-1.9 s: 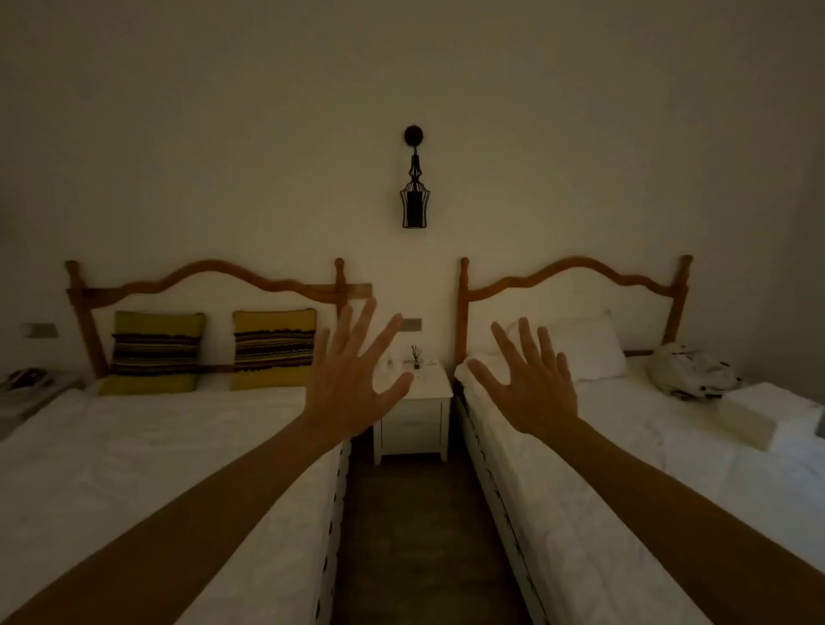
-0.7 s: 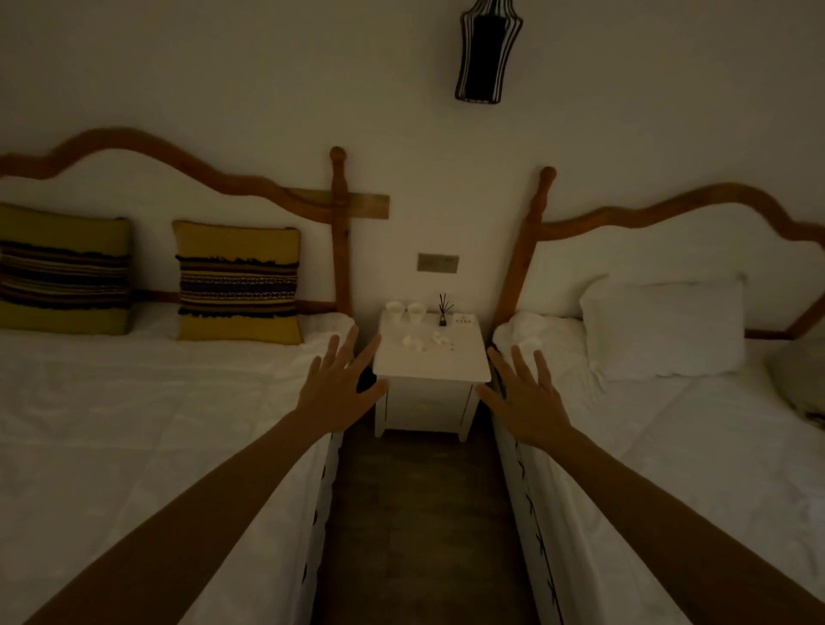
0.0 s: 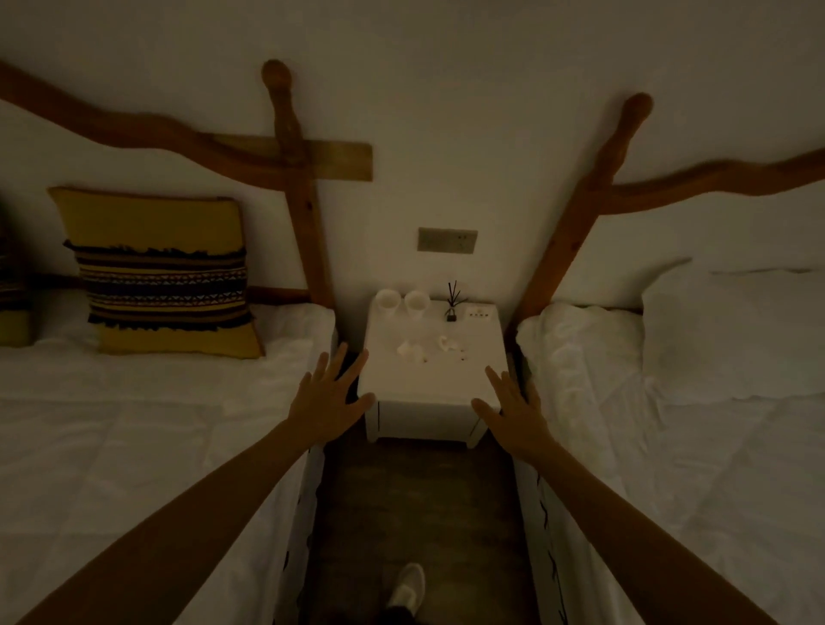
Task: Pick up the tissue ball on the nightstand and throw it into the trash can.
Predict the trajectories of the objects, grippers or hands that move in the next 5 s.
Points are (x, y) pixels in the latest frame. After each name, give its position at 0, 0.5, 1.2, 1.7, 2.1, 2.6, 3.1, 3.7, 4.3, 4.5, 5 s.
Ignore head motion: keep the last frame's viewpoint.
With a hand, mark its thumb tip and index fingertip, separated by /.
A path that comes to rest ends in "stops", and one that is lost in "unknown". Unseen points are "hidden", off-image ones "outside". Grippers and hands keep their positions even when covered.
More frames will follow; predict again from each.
crumpled white tissue: (410, 350) (410, 350) (410, 350) (416, 356) (400, 340) (363, 388) outside outside hidden hidden hidden
crumpled white tissue: (449, 344) (449, 344) (449, 344) (444, 340) (448, 323) (394, 355) (371, 544) outside hidden hidden hidden
left hand: (374, 392)/(361, 348) (394, 317)/(383, 286) (413, 344)/(410, 331) (404, 348)/(407, 348) (396, 343)/(395, 338) (349, 398)/(351, 393) outside outside unknown
right hand: (474, 398)/(489, 368) (460, 345)/(470, 317) (441, 347)/(445, 333) (447, 341)/(445, 340) (450, 325)/(451, 326) (398, 360)/(401, 360) (372, 530)/(350, 538) outside unknown

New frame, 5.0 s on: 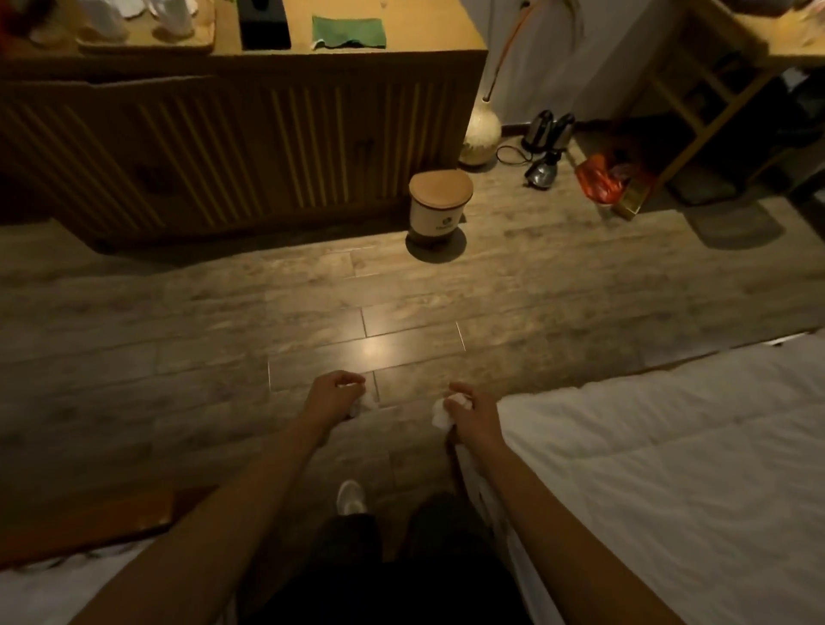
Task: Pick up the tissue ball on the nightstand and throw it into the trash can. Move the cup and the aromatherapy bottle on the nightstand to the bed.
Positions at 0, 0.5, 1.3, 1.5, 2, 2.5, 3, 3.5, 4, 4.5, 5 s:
crumpled white tissue: (361, 402) (399, 226) (422, 130) (422, 121) (435, 139) (445, 169) hidden hidden hidden hidden hidden
crumpled white tissue: (447, 410) (459, 240) (462, 135) (464, 128) (469, 140) (471, 176) (454, 192) hidden hidden hidden hidden
left hand: (361, 390)/(364, 385) (393, 217)/(401, 216) (426, 128)/(425, 126) (423, 118)/(424, 118) (429, 138)/(434, 141) (443, 170)/(443, 170) (452, 184)/(446, 194) (451, 175)/(441, 180) (455, 129)/(438, 98) (416, 67)/(393, 23) (345, 41)/outside
right hand: (449, 403)/(449, 390) (460, 235)/(463, 229) (464, 134)/(464, 126) (466, 128)/(464, 118) (468, 139)/(466, 134) (477, 170)/(473, 177) (456, 185)/(463, 187) (463, 172)/(471, 175) (467, 112)/(480, 102) (445, 56)/(450, 25) (371, 35)/(357, 0)

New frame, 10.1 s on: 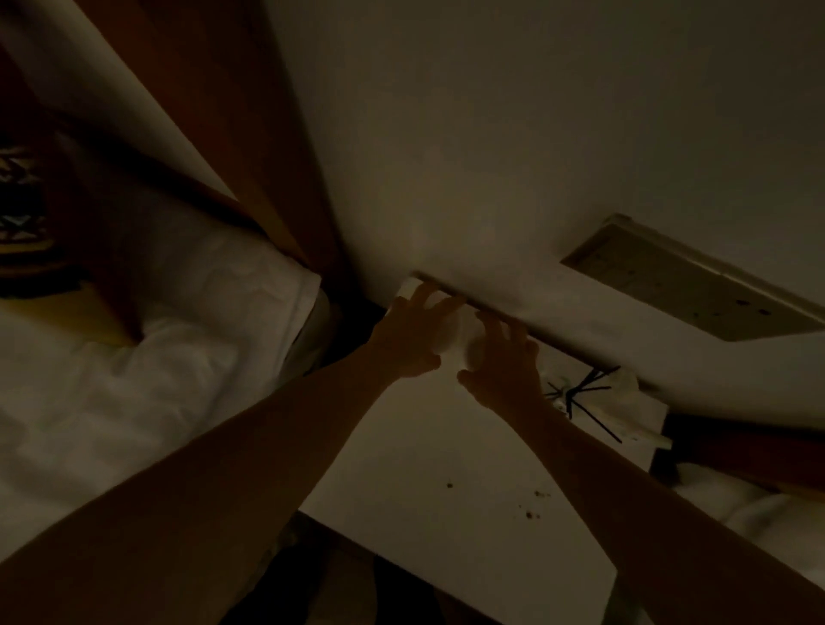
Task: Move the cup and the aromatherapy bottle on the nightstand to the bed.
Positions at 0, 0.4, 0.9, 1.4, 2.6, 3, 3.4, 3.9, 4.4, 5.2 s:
white cup: (438, 327) (392, 347) (71, 428) outside outside stops
white cup: (482, 352) (460, 350) (139, 386) outside hidden outside stops
aromatherapy bottle with reeds: (563, 399) (563, 399) (563, 399) (563, 399) (563, 399) (563, 399) (563, 399) (563, 399) (560, 395) (204, 386)
small white sign card: (634, 432) (634, 432) (634, 432) (634, 432) (634, 432) (634, 432) (634, 432) (634, 432) (604, 420) (311, 378)
left hand: (438, 358)/(459, 293) (397, 382)/(396, 330) (91, 449)/(60, 405) outside (26, 477)/outside (288, 437)/(214, 288) (501, 471)/(490, 322) (545, 438)/(550, 340) (559, 413)/(562, 377) (221, 408)/(198, 360)
right hand: (459, 372)/(483, 313) (439, 372)/(455, 334) (122, 429)/(111, 369) outside outside (276, 426)/(301, 274) (580, 473)/(673, 352) (620, 480)/(659, 407) (603, 427)/(600, 401) (333, 389)/(321, 365)

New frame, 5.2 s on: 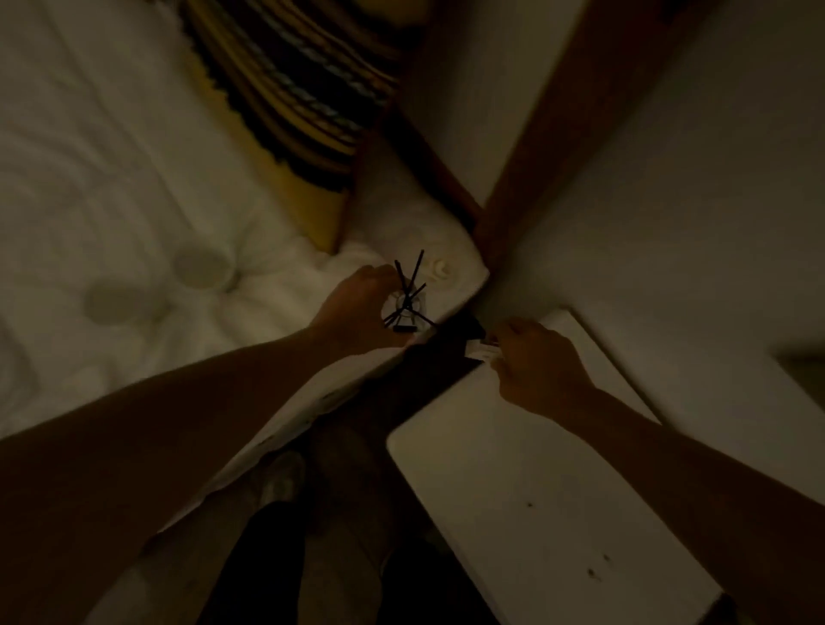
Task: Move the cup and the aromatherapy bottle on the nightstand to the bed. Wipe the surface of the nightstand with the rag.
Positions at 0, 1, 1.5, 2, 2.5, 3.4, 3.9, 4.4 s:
aromatherapy bottle with reeds: (405, 312) outside (5, 384) (6, 383) outside hidden hidden hidden
small white sign card: (485, 349) (9, 374) (66, 358) (49, 359) outside hidden hidden hidden
left hand: (412, 336)/(409, 290) outside (16, 394)/(9, 356) (25, 396)/(1, 350) outside unknown
right hand: (500, 367)/(495, 342) (29, 364)/(7, 355) (87, 348)/(77, 338) (65, 334)/(64, 331) outside unknown

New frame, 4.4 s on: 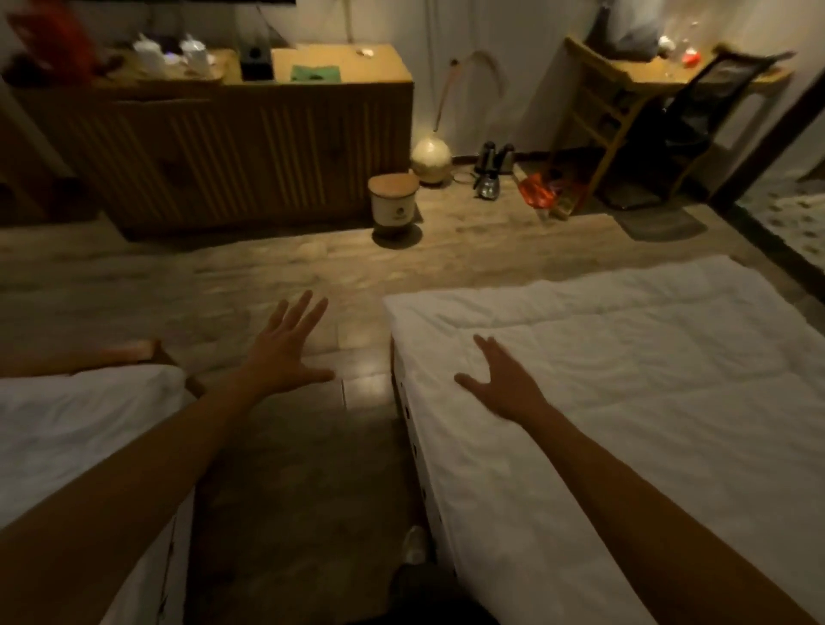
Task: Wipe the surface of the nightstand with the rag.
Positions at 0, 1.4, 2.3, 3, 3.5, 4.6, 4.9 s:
green rag: (316, 73) (316, 73) (316, 73) (318, 74) (292, 66) (223, 176) (214, 235)
left hand: (334, 371)/(318, 296) (300, 102)/(286, 82) (298, 54)/(298, 59) (301, 70)/(298, 65) (280, 74)/(275, 72) (245, 179)/(242, 181) (243, 225)/(237, 230)
right hand: (456, 377)/(479, 337) (355, 118)/(361, 110) (331, 60)/(335, 60) (327, 65)/(326, 63) (294, 53)/(293, 51) (197, 152)/(197, 160) (175, 215)/(178, 226)

